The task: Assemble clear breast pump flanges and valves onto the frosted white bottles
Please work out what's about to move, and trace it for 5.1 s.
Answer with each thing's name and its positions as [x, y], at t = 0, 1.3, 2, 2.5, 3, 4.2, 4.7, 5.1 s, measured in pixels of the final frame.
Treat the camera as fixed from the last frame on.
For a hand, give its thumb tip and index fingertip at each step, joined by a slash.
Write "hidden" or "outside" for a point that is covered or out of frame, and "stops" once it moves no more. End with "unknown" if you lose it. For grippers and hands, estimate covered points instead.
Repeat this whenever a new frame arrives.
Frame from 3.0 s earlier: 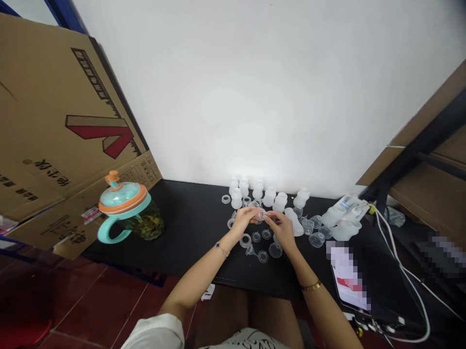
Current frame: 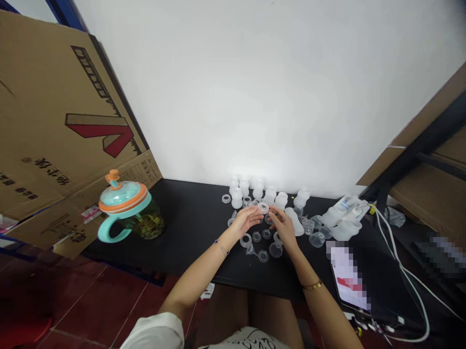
clear valve with collar ring: [263, 208] [264, 207] [266, 208] [266, 207] [266, 208] [269, 206] stops
frosted white bottle: [237, 199] [237, 199] [237, 199] [237, 198] [236, 198] [250, 202] [252, 203] [253, 204]
left hand: [258, 207]/[260, 208] [261, 209]/[261, 212] [249, 198]/[247, 200] [238, 198]/[231, 190] [240, 201]/[234, 193] [252, 204]/[248, 197] [257, 208]/[250, 197] [257, 209]/[252, 198]
right hand: [269, 212]/[268, 206] [267, 213]/[266, 207] [269, 211]/[268, 210] [269, 211]/[268, 210] [269, 211]/[268, 209] [271, 210]/[271, 208] [271, 211]/[274, 204] [273, 211]/[278, 202]

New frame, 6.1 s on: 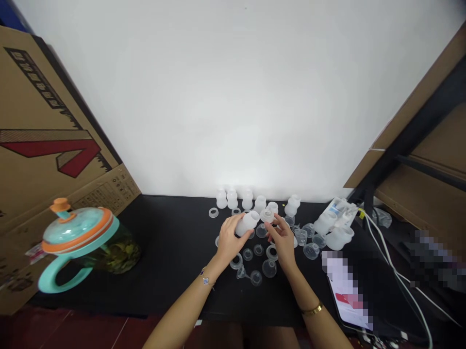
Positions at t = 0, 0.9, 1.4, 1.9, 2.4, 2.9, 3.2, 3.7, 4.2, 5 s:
left hand: [251, 229]/[247, 215] [257, 234]/[251, 220] stops
right hand: [267, 223]/[271, 212] [267, 223]/[266, 214] [266, 224]/[264, 216] [264, 225]/[262, 219] [263, 225]/[261, 219] [262, 225]/[259, 219] [262, 225]/[260, 220] [261, 226]/[262, 221] [260, 228]/[262, 212] [259, 229]/[262, 219]

